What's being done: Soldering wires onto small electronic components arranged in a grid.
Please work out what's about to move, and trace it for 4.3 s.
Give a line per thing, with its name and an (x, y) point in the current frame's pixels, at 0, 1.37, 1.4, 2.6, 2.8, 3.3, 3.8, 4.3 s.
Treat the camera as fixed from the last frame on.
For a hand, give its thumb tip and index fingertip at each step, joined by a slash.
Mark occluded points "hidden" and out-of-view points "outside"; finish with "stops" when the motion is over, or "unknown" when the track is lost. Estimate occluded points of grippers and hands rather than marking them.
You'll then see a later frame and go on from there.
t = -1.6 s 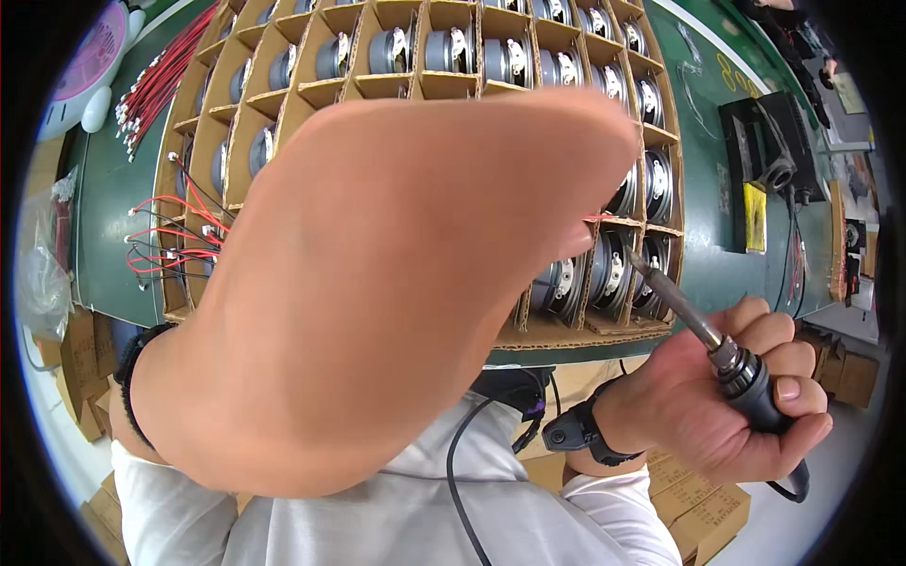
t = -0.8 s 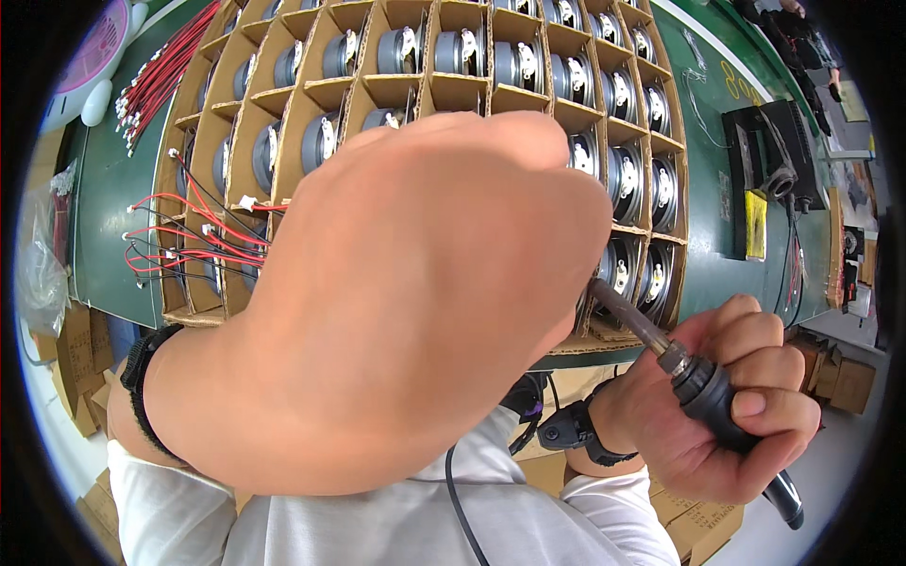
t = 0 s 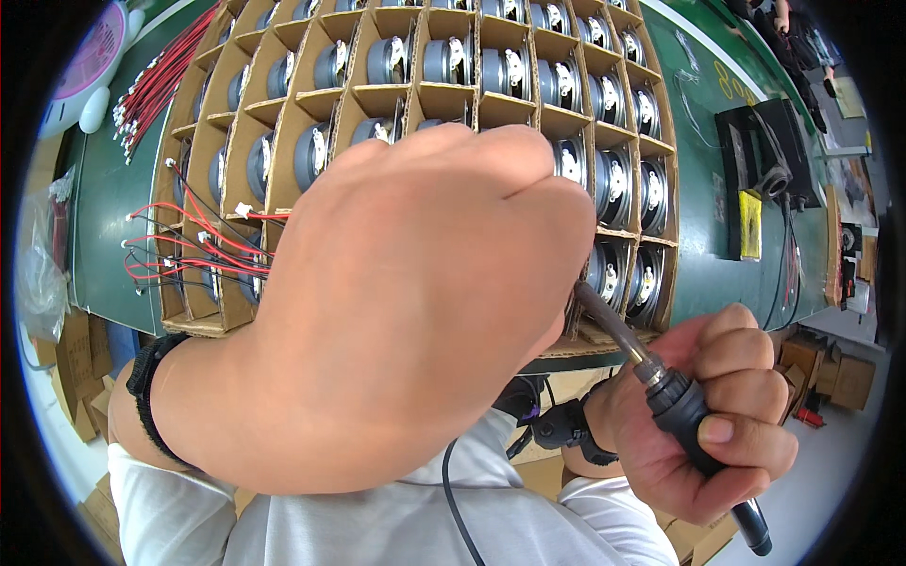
soldering iron: (665, 389) (794, 290) (797, 285) (729, 334) (668, 420) (640, 404) stops
red and black wire with white connector: (269, 216) (269, 218) (270, 218) (250, 220) stops
left hand: (513, 266)/(526, 259) (500, 273)/(513, 269) (501, 271)/(513, 269) (462, 270)/(467, 261) (469, 268)/(474, 259) (489, 263)/(497, 260) stops
right hand: (750, 497)/(710, 438) (830, 389)/(814, 333) (831, 382)/(816, 324) (796, 398)/(768, 364) (753, 491)/(717, 455) (728, 494)/(695, 441) (724, 498)/(691, 443) (739, 494)/(697, 445)

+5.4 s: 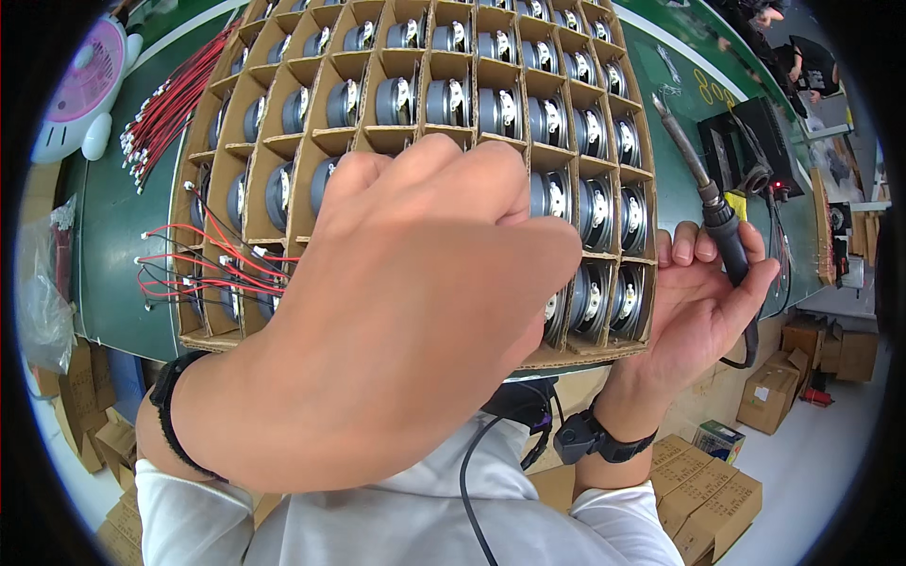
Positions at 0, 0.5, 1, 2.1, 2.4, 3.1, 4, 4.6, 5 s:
soldering iron: (718, 212) (720, 214) (717, 224) (724, 299) (714, 387) (670, 409) (657, 413) (679, 413) (687, 405)
red and black wire with white connector: (280, 259) (413, 250) (413, 250) (413, 250) hidden hidden hidden hidden hidden
red and black wire with white connector: hidden hidden hidden (435, 194) (589, 252) (599, 249) (601, 250) (598, 252) (554, 257)
left hand: (493, 298)/(502, 292) (229, 172)/(224, 162) (212, 120)/(203, 118) (434, 296)/(460, 257) (519, 323)/(541, 314) (564, 318)/(585, 309) (531, 313)/(545, 304) (526, 311)/(544, 306) (538, 308)/(558, 308)
right hand: (775, 277)/(747, 226) (766, 275)/(743, 226) (759, 271)/(739, 232) (771, 356)/(748, 303) (769, 431)/(747, 401) (725, 452)/(709, 424) (703, 463)/(693, 435) (739, 470)/(718, 432) (744, 458)/(724, 423)

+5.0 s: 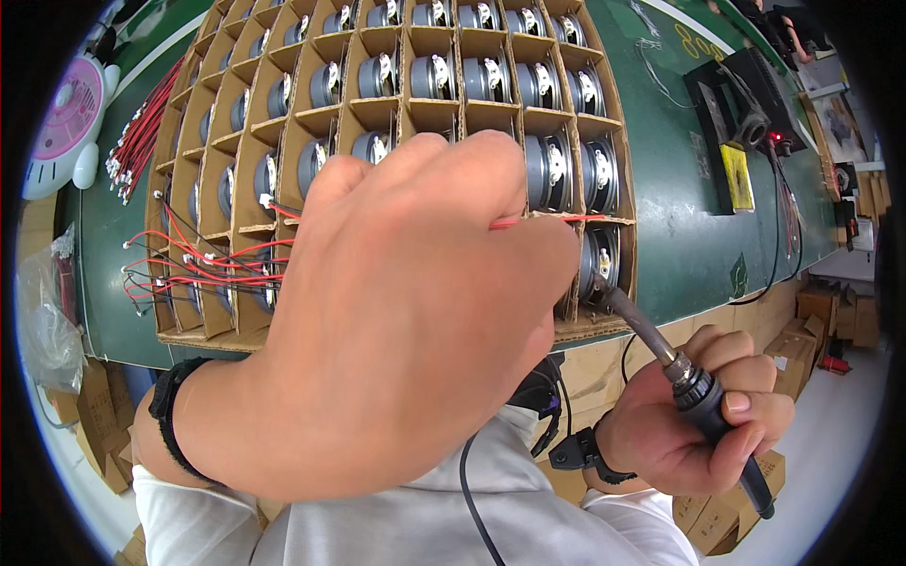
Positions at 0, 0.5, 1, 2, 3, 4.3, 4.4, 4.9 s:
soldering iron: (691, 385) (698, 372) (676, 366) (664, 367) (715, 350) (729, 237) stops
red and black wire with white connector: (517, 222) (278, 220) (278, 212) hidden (284, 209) (391, 243) stops
red and black wire with white connector: hidden hidden hidden hidden hidden hidden (177, 105) (79, 127)
left hand: (506, 281)/(524, 279) (533, 250)/(540, 233) (503, 266)/(518, 257) unknown
right hand: (759, 446)/(735, 405) (766, 434)/(739, 396) (751, 418)/(726, 388) (735, 423)/(718, 397) (779, 421)/(749, 383) (767, 273)/(746, 243) (761, 269)/(746, 246) (763, 277)/(738, 254)

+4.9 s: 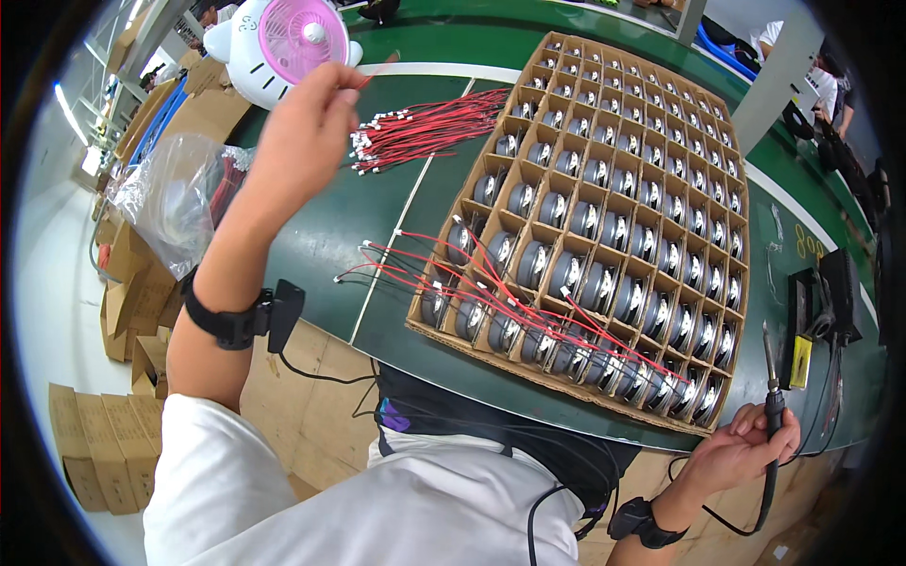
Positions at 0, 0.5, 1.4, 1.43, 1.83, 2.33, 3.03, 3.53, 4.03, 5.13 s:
soldering iron: (774, 400) (768, 423) (745, 480) (745, 479) (731, 477) (721, 479) (716, 485) (736, 491) (756, 471) (736, 458)
red and black wire with white connector: (357, 85) (505, 183) (733, 369) (736, 362) (728, 367) (730, 362) (730, 363) (729, 367) (641, 308) (638, 293)
left hand: (349, 96)/(354, 84) (504, 161)/(510, 174) (688, 401)/(702, 395) (687, 398)/(701, 392) (682, 393)/(694, 387) (684, 396)/(693, 391) (675, 388)/(683, 385) (676, 390)/(685, 389) (695, 390)/(705, 384) (686, 376)/(693, 373)
right hand: (791, 429)/(780, 412) (787, 457)/(781, 436) (775, 513)/(763, 497) (775, 512)/(763, 497) (761, 502)/(751, 494) (741, 514)/(738, 497) (734, 523)/(730, 508) (759, 533)/(752, 508) (785, 501)/(774, 484) (761, 487)/(758, 476)

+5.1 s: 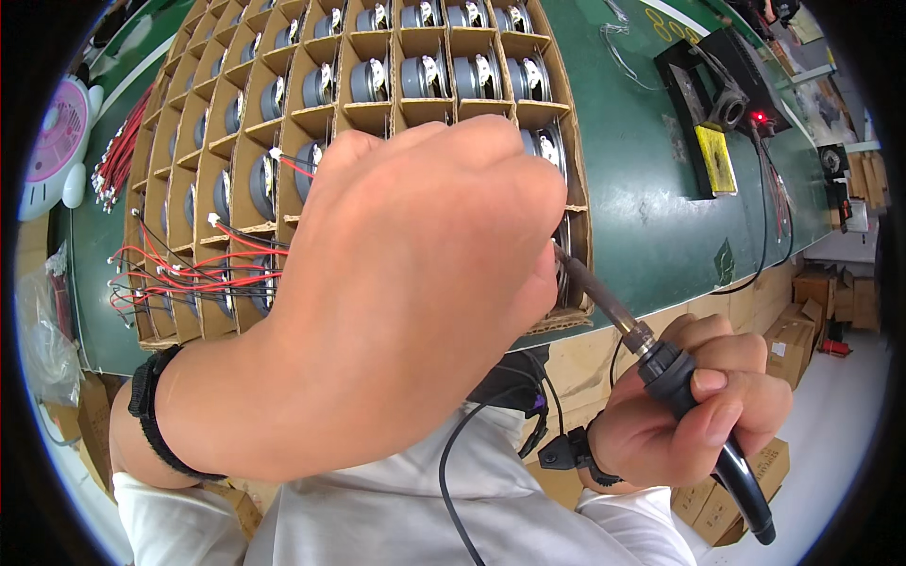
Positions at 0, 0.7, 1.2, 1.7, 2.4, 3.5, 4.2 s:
soldering iron: (658, 361) (702, 370) (716, 317) (775, 359) (779, 312) (304, 65) (133, 183)
red and black wire with white connector: (297, 167) (298, 166) (300, 167) (277, 202) (341, 278) hidden hidden
red and black wire with white connector: hidden hidden hidden hidden hidden (139, 126) (132, 155)
left hand: (502, 241)/(505, 235) (500, 249)/(507, 243) (494, 252)/(510, 246) (515, 246)/(514, 225) (300, 351)/(283, 281) (133, 127)/(142, 132) (135, 155)/(144, 143)
right hand: (725, 423)/(715, 378) (760, 448)/(740, 399) (765, 441)/(750, 337) (792, 464)/(790, 375) (800, 377)/(793, 321) (114, 415)/(421, 24) (167, 313)/(129, 248)

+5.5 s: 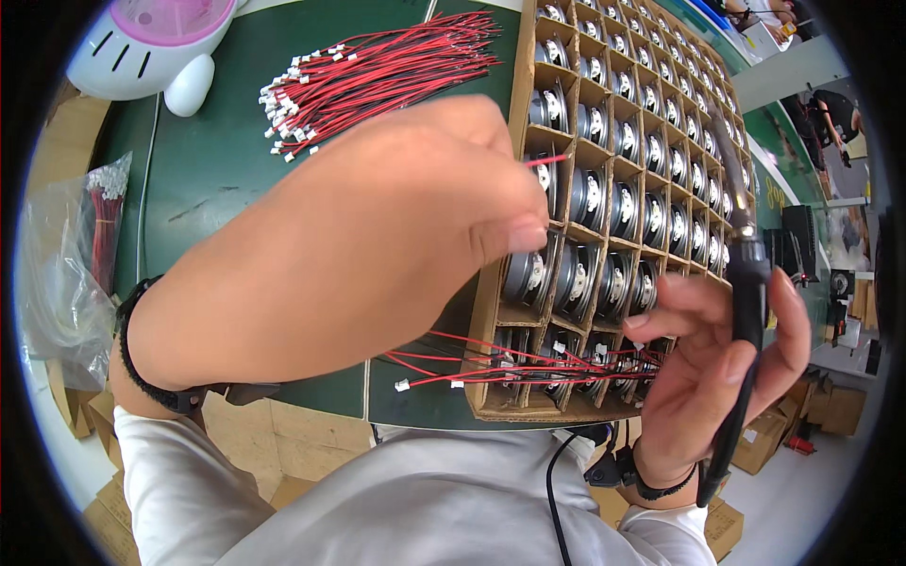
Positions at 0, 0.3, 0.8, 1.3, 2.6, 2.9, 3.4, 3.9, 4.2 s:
soldering iron: (747, 259) (735, 318) (656, 389) (635, 391) (618, 401) (652, 404) (661, 391) (701, 341) (668, 352)
red and black wire with white connector: (538, 163) (543, 155) (550, 190) (555, 199) (559, 194) (559, 196) (556, 198) (303, 215) (294, 215)
left hand: (506, 253)/(541, 212) (498, 259)/(516, 245) (491, 276)/(500, 269) (516, 289)/(524, 282) (498, 281)/(495, 272) (502, 280)/(498, 274) (517, 281)/(520, 267) (521, 241)/(533, 228) (520, 258)/(528, 253)
right hand: (752, 351)/(764, 267) (778, 373)/(764, 311) (692, 429)/(715, 399) (648, 437)/(694, 416) (630, 455)/(672, 435) (684, 461)/(697, 436) (690, 444)/(711, 415) (750, 377)/(758, 355) (718, 379)/(732, 366)

